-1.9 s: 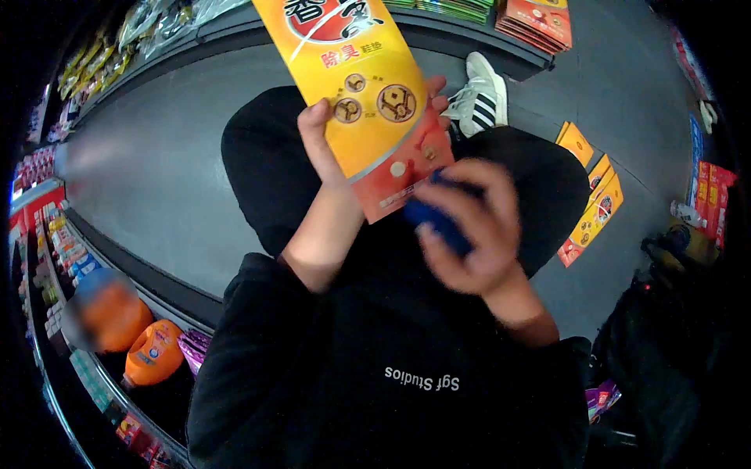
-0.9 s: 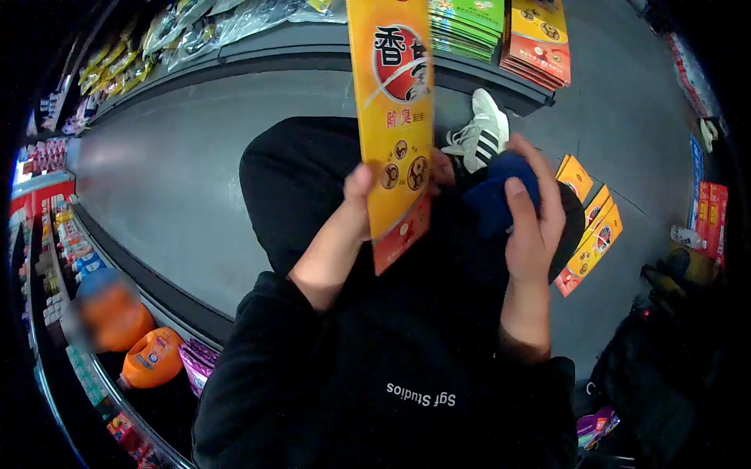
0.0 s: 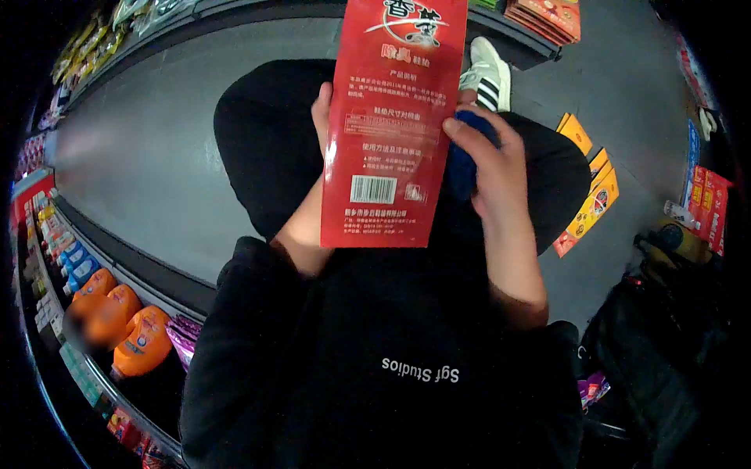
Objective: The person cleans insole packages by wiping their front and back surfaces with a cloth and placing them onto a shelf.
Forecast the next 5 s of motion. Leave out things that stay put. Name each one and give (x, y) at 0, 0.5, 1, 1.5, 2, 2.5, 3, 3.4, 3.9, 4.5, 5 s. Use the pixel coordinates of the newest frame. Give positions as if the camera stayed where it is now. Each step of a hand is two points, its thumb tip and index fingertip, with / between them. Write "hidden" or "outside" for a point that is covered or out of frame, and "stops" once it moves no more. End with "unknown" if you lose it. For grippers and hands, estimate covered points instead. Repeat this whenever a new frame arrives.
yellow and red insole package: (397, 82) (373, 78) (367, 74) (368, 76) (334, 51) (386, 61) (449, 127) (450, 119) (451, 128) (458, 139) (435, 137)
blue cloth: (467, 152) (481, 35) (376, 226) (348, 241) (449, 180) (425, 194) (628, 68) (465, 123) (475, 41) (528, 131) (556, 129)
left hand: (313, 78)/(385, 68) (305, 66)/(411, 59) (310, 66)/(406, 48) (303, 74)/(403, 50) (252, 54)/outside (306, 53)/(429, 45) (380, 121)/(478, 127) (380, 122)/(434, 94) (427, 143)/(468, 113) (444, 117)/(445, 89) (351, 86)/(445, 79)
right hand: (452, 122)/(451, 109) (488, 26)/outside (390, 250)/(362, 223) (358, 259)/(333, 231) (446, 197)/(441, 160) (423, 235)/(394, 212) (611, 75)/(631, 28) (467, 159)/(457, 107) (489, 82)/(471, 17) (527, 122)/(528, 101) (573, 128)/(572, 99)

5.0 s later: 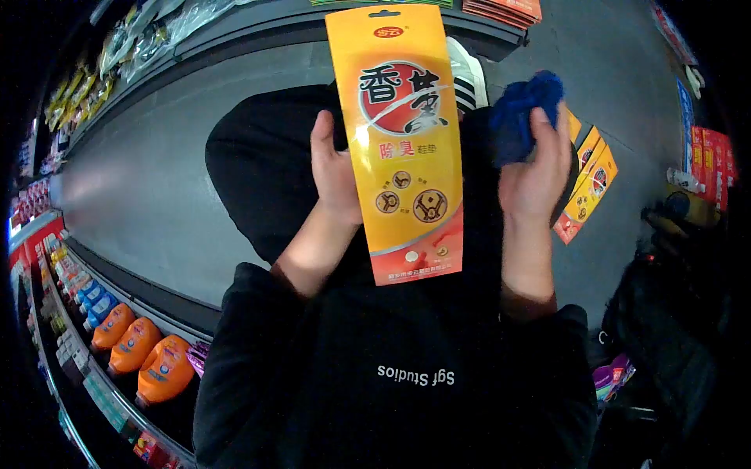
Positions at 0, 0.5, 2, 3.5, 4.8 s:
yellow and red insole package: (401, 147) (413, 152) (390, 69) outside outside
blue cloth: (522, 115) (380, 204) (475, 239) (552, 32) (562, 32)
left hand: (316, 113)/(402, 89) (348, 104)/(436, 94) (321, 21)/(413, 10) outside (469, 2)/outside
right hand: (537, 111)/(534, 81) (391, 211)/(359, 195) (464, 212)/(450, 193) (540, 6)/(545, 15) (555, 24)/(563, 16)

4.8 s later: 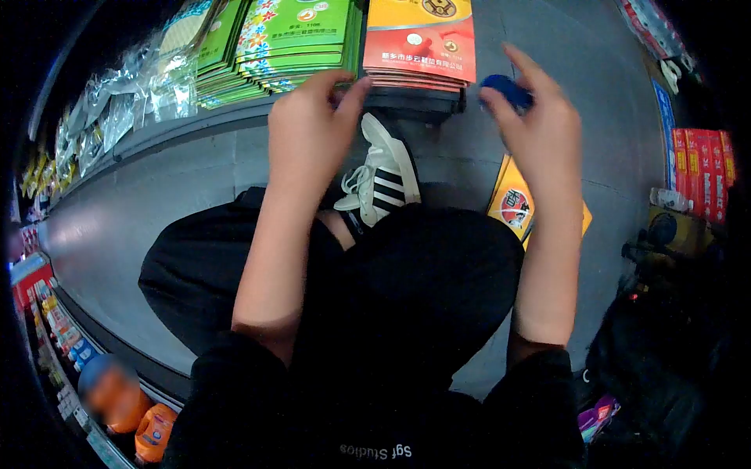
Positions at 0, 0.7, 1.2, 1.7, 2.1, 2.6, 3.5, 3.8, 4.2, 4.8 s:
blue cloth: (506, 93) (513, 253) (531, 252) (632, 328) (367, 294) (305, 349) (342, 374) (249, 332) (233, 353) (382, 287)
yellow and red insole package: (512, 211) (505, 227) (524, 227) (621, 276) (294, 276) (184, 263) (161, 250) (155, 265) (145, 278) (150, 292)
left hand: (364, 81)/(345, 78) (490, 223)/(494, 212) (497, 219)/(500, 210) (555, 273)/(573, 220) (206, 286)/(312, 231) (140, 298)/(208, 241) (122, 295)/(160, 226) (129, 315)/(158, 236) (128, 345)/(128, 247) (119, 344)/(126, 263)
right hand: (494, 84)/(508, 65) (525, 233)/(529, 230) (542, 232)/(543, 236) (662, 288)/(652, 273) (350, 261)/(356, 235) (292, 343)/(294, 321) (341, 368)/(321, 346) (270, 350)/(231, 324) (248, 360)/(214, 349) (381, 286)/(379, 249)

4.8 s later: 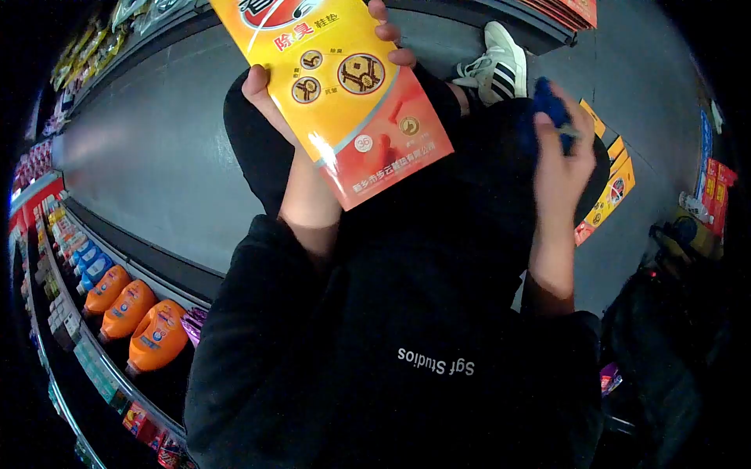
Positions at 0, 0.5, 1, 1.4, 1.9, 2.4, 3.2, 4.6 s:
blue cloth: (546, 120) (464, 146) (574, 123) (393, 172) (426, 141) (428, 162) (420, 199) (516, 109)
yellow and red insole package: (317, 41) (381, 47) (367, 47) (405, 57) (442, 104) (454, 136) (450, 138) (439, 144)
left hand: (236, 78)/outside (310, 60)/(432, 22) (300, 56)/(423, 25) (322, 53)/(441, 39) (376, 81)/(446, 58) (418, 88)/(486, 97) (396, 95)/(484, 104) (425, 126)/(432, 77)
right hand: (543, 119)/(554, 86) (440, 157)/(466, 115) (575, 106)/(584, 89) (380, 212)/(364, 188) (420, 152)/(421, 119) (425, 176)/(408, 164) (423, 226)/(409, 218) (513, 138)/(505, 102)

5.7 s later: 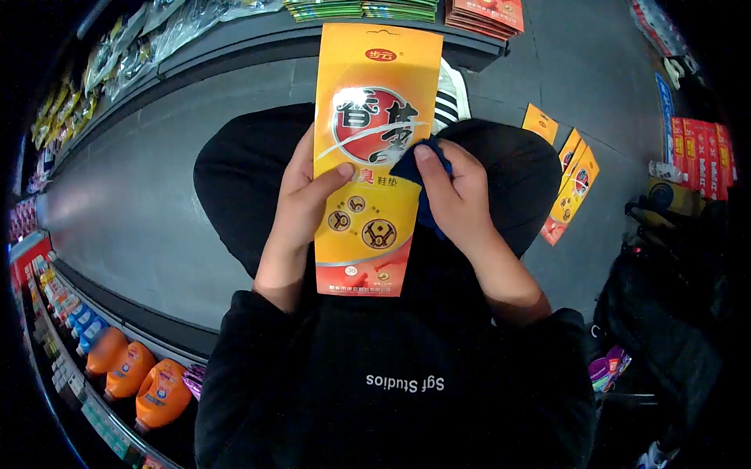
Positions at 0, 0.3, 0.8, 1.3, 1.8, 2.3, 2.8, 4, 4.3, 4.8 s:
blue cloth: (425, 170) (455, 139) (451, 145) (458, 143) (512, 117) (500, 90) (534, 68) (569, 138) (440, 104) (571, 70)
yellow and red insole package: (371, 174) (387, 182) (389, 186) (397, 191) (397, 206) (397, 201) (424, 220) (409, 194) (421, 219) (425, 220)
left hand: (354, 165)/(343, 115) (371, 178)/(362, 124) (374, 184)/(370, 133) (383, 192)/(376, 138) (380, 204)/(374, 148) (383, 200)/(378, 145) (408, 219)/(407, 159) (397, 193)/(389, 137) (408, 216)/(411, 178) (409, 222)/(411, 182)
right hand: (417, 155)/(414, 151) (443, 121)/(442, 119) (439, 128)/(436, 126) (453, 115)/(442, 125) (523, 90)/(514, 89) (487, 112)/(496, 67) (531, 56)/(543, 68) (560, 137)/(563, 107) (446, 104)/(442, 83) (577, 44)/(566, 36)

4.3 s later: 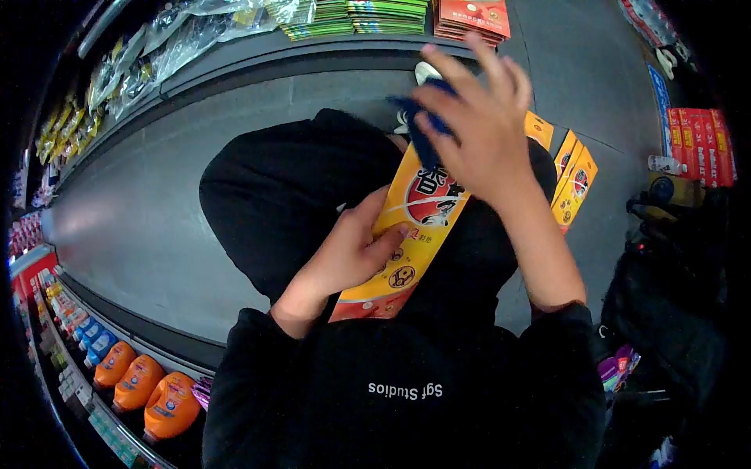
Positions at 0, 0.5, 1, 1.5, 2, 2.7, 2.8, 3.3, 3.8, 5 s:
blue cloth: (428, 117) (554, 72) (526, 124) (461, 103) (441, 120) (521, 128) (523, 116) (512, 141) (495, 182) (415, 103)
yellow and red insole package: (417, 229) (420, 229) (414, 229) (419, 226) (403, 235) (387, 230) (394, 230) (372, 229) (368, 227) (335, 218)
left hand: (404, 226)/(405, 189) (405, 232)/(406, 194) (431, 171)/(430, 141) (442, 153)/(446, 107) (432, 166)/(439, 110) (398, 149)/(396, 96) (407, 147)/(405, 95) (366, 138)/(359, 83) (356, 139)/(349, 88) (244, 162)/(303, 70)
right hand: (434, 116)/(429, 96) (558, 46)/(547, 38) (519, 112)/(504, 98) (479, 111)/(458, 75) (460, 141)/(451, 98) (517, 147)/(509, 115) (512, 137)/(512, 89) (512, 156)/(495, 101) (480, 149)/(474, 121) (445, 98)/(411, 63)

